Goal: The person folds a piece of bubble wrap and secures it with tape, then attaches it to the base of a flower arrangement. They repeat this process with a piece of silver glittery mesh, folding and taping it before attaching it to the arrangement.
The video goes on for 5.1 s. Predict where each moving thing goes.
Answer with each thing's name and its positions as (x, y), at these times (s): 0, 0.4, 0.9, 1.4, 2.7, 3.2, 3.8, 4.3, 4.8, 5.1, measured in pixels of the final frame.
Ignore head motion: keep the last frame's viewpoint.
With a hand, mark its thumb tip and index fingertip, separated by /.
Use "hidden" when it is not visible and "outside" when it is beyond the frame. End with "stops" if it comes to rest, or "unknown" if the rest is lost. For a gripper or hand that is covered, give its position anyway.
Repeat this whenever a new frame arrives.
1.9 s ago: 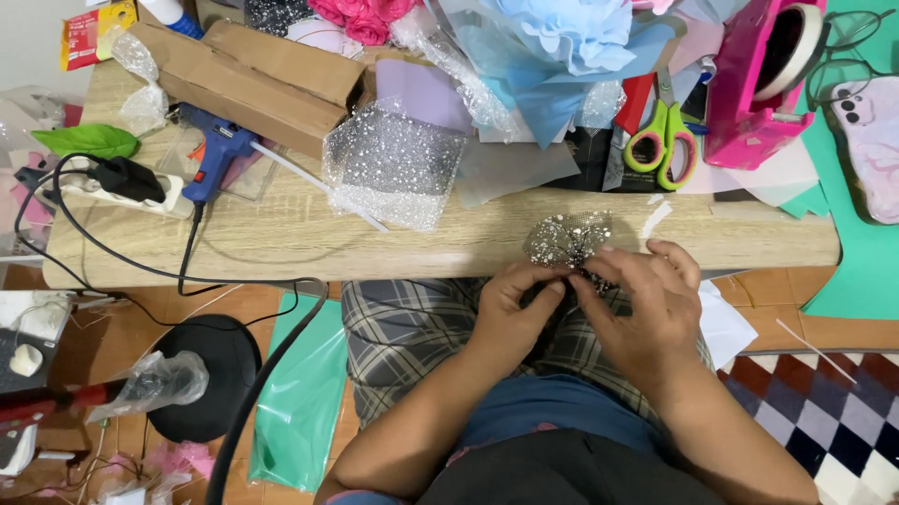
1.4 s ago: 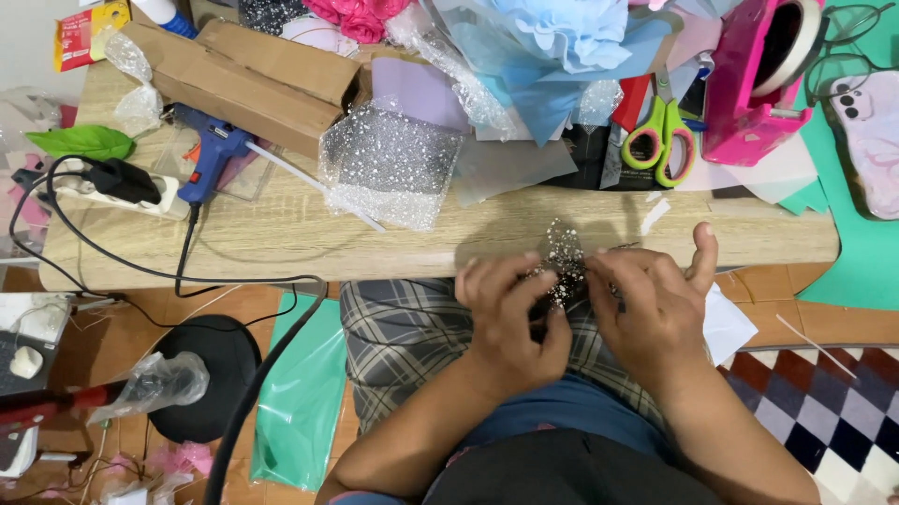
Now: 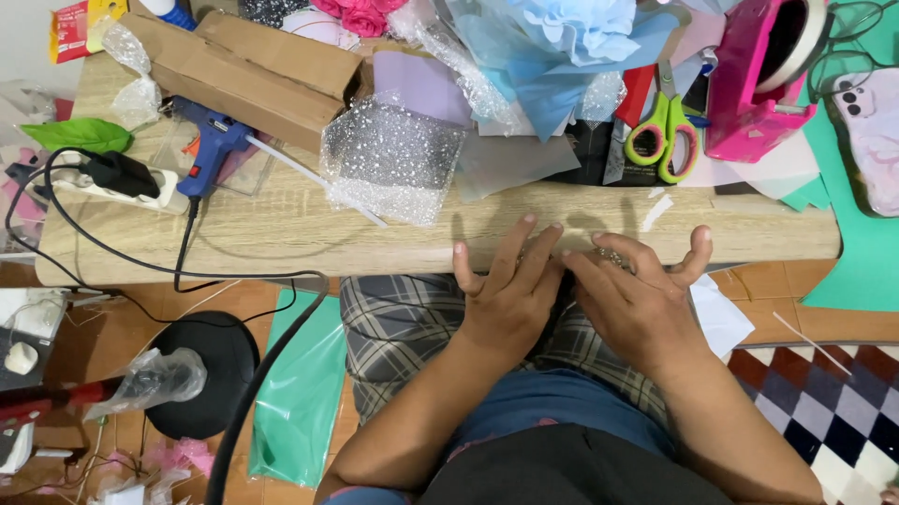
black mesh with silver glitter dots: (590, 261) (576, 278) (584, 275) (587, 262) (562, 263) (547, 258) (550, 259) (551, 267) (543, 267) (534, 263)
left hand: (563, 252)/(561, 256) (553, 252)/(548, 259) (538, 257)/(551, 259) (550, 252)/(551, 266) (529, 250)/(525, 254) (503, 247)/(510, 254) (500, 251)/(512, 256) (504, 253)/(513, 261) (504, 257)/(507, 257) (493, 256)/(499, 255)
right hand: (580, 277)/(570, 258) (563, 293)/(583, 241) (550, 282)/(571, 257) (580, 255)/(571, 269) (624, 262)/(627, 168) outside (618, 404)/(587, 324) (751, 208)/(766, 174) (803, 100)/(797, 113) (802, 89)/(804, 105)

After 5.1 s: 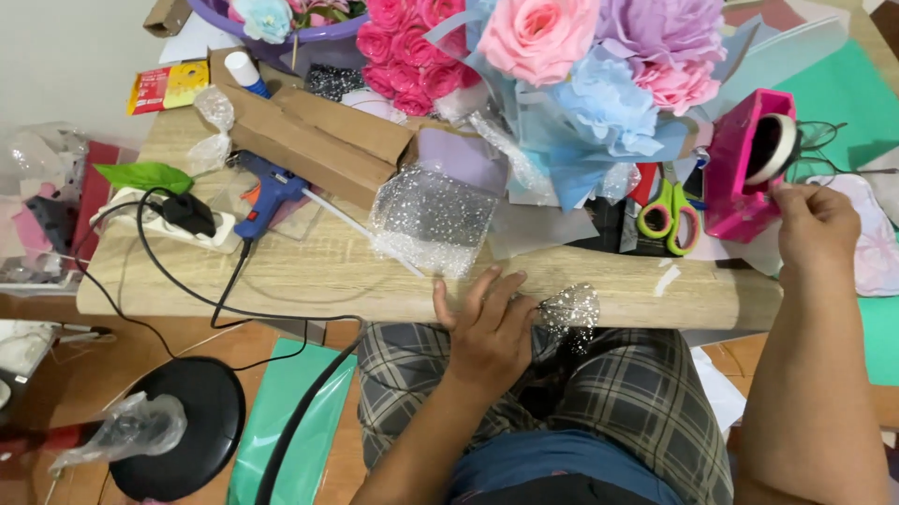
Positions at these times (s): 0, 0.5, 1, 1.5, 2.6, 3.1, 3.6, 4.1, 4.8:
black mesh with silver glitter dots: (567, 313) (544, 313) (553, 314) (566, 322) (576, 327) (586, 323) (559, 291) (577, 293) (596, 301)
strip of clear tape: hidden (804, 180) (774, 200) (776, 198) (768, 196) (765, 201) (739, 246) (589, 355) (594, 331)
left hand: (530, 304)/(534, 304) (506, 303)/(511, 306) (515, 306)/(521, 309) (528, 312)/(530, 313) (540, 319)/(539, 328) (548, 320)/(547, 319) (539, 311)/(537, 307) (564, 313)/(561, 307) (586, 329)/(577, 325)
right hand: (779, 183)/(782, 195) (805, 187)/(792, 205) (781, 216)/(783, 232) (783, 209)/(771, 230) (765, 211)/(764, 224) (760, 209)/(758, 220) (742, 242)/(739, 255) (594, 359)/(586, 366) (594, 334)/(603, 336)

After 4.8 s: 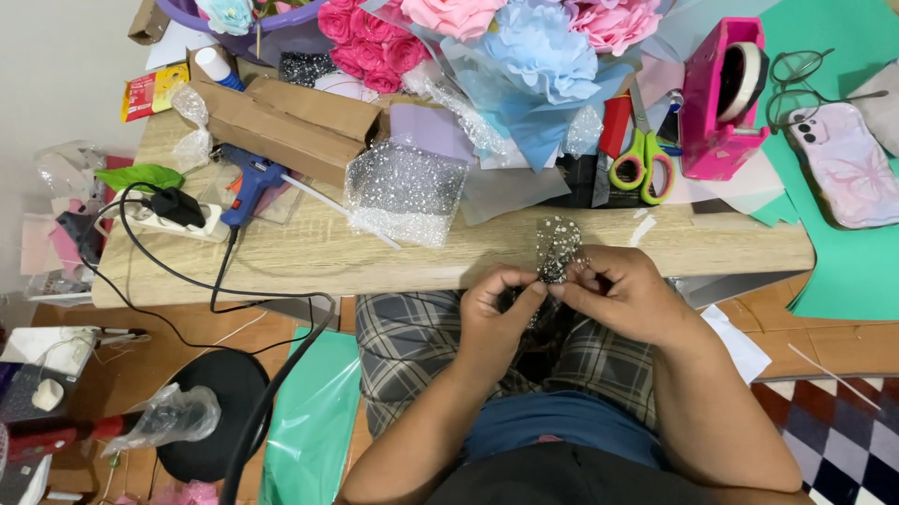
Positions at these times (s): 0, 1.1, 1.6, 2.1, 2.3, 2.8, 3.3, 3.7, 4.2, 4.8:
black mesh with silver glitter dots: (556, 255) (555, 271) (564, 278) (553, 318) (559, 313) (572, 340) (567, 294) (564, 298) (557, 329) (559, 334)
left hand: (548, 283)/(541, 280) (541, 298)/(533, 295) (544, 303)/(544, 287) (543, 319)/(543, 302) (544, 326)/(540, 290) (555, 350)/(560, 313) (554, 309)/(541, 300) (549, 303)/(540, 298) (547, 318)/(547, 310) (573, 334)/(558, 292)
right hand: (555, 287)/(564, 288) (557, 302)/(564, 299) (562, 297)/(560, 291) (565, 306)/(555, 292) (562, 312)/(552, 294) (557, 346)/(545, 343) (558, 306)/(560, 297) (562, 301)/(552, 288) (567, 310)/(556, 294) (571, 336)/(571, 320)

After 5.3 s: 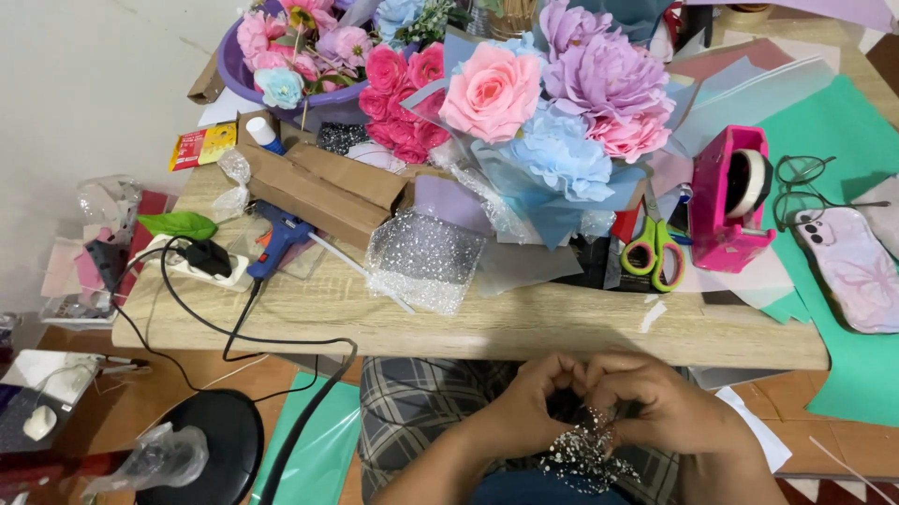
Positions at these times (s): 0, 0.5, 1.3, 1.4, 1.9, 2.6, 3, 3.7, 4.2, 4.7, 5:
black mesh with silver glitter dots: (584, 452) (575, 405) (579, 349) (586, 352) (583, 350) (567, 350) (560, 351) (565, 351) (570, 352) (570, 353) (573, 328)
strip of clear tape: hidden hidden hidden hidden hidden hidden (768, 207) (756, 232) (762, 233) (748, 242) (724, 245)
left hand: (598, 430)/(586, 386) (584, 403)/(581, 390) (555, 349)/(559, 353) (562, 346)/(565, 354) (560, 350)/(560, 357) (546, 349)/(541, 361) (536, 347)/(533, 359) (544, 348)/(538, 359) (545, 348)/(543, 358) (545, 349)/(544, 363) (544, 313)/(547, 339)
right hand: (593, 439)/(598, 418) (587, 391)/(611, 381) (607, 406)/(615, 340) (598, 394)/(609, 338) (639, 349)/(641, 322) (760, 218)/(769, 246) (779, 209)/(776, 223) (777, 249)/(782, 251) (766, 243)/(763, 269) (742, 253)/(741, 267) (719, 248)/(719, 255)

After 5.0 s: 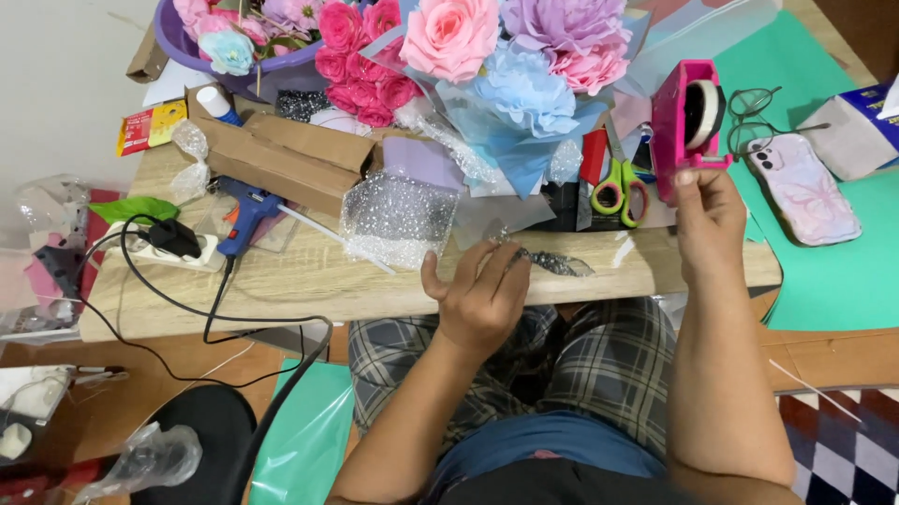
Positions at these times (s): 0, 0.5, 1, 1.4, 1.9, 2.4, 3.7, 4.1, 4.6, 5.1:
black mesh with silver glitter dots: (548, 261) (557, 192) (548, 172) (545, 172) (528, 176) (526, 172) (525, 172) (514, 181) stops
strip of clear tape: (684, 174) (577, 192) (561, 165) hidden hidden hidden hidden hidden hidden hidden
left hand: (519, 250)/(524, 275) (537, 185)/(538, 203) (524, 169)/(524, 183) (513, 161)/(521, 177) (508, 161)/(515, 174) (506, 163)/(513, 172) (508, 171)/(511, 164) (449, 135)/(390, 107) (401, 120)/(389, 106) (423, 128)/(415, 98)
right hand: (680, 178)/(680, 185) (572, 197)/(592, 176) (559, 171)/(574, 159) (562, 179)/(567, 184) (533, 182)/(531, 184) (529, 178)/(528, 181) (530, 168)/(527, 179) (530, 164)/(527, 176) (525, 160)/(523, 174) (534, 164)/(532, 175)

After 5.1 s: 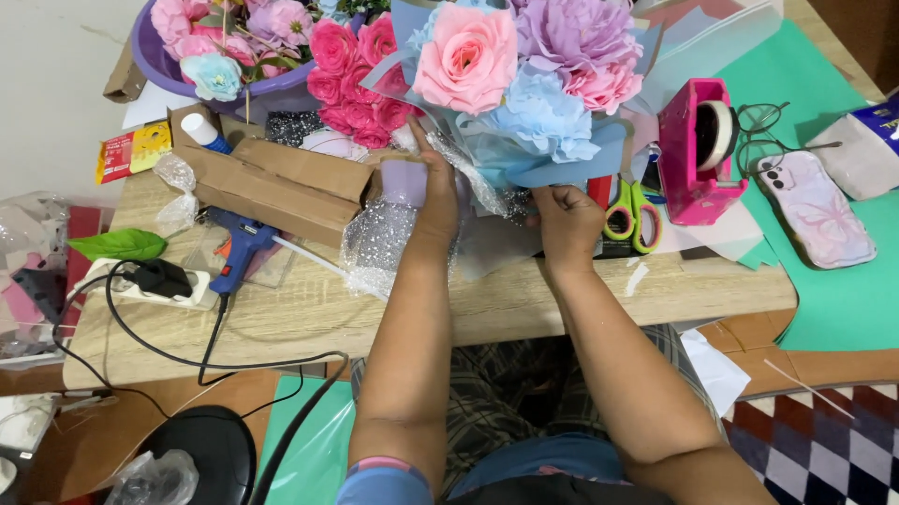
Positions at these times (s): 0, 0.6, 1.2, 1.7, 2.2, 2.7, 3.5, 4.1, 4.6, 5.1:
black mesh with silver glitter dots: (520, 205) (522, 202) (523, 196) (521, 192) (520, 186) (527, 177) (526, 176) (510, 191) stops
flower bouquet in blue wrapping: (531, 102) (528, 98) (526, 96) (523, 93) (519, 93) (508, 91) (511, 92) (509, 90) (489, 94) (493, 90)
left hand: (422, 155)/(412, 120) (468, 188)/(402, 126) (493, 190)/(392, 134) (533, 198)/(502, 159) (510, 186)/(501, 160) (506, 183)/(510, 158) (500, 184)/(511, 157) (482, 194)/(394, 151) (446, 178)/(409, 130) (457, 174)/(436, 122)
right hand: (538, 186)/(536, 197) (536, 192)/(531, 188) (537, 192)/(538, 184) (536, 191)/(536, 182) (533, 188)/(536, 182) (531, 181)/(541, 186) (524, 188)/(551, 181) (539, 171)/(571, 178) (493, 144)/(493, 33) (444, 164)/(439, 61)

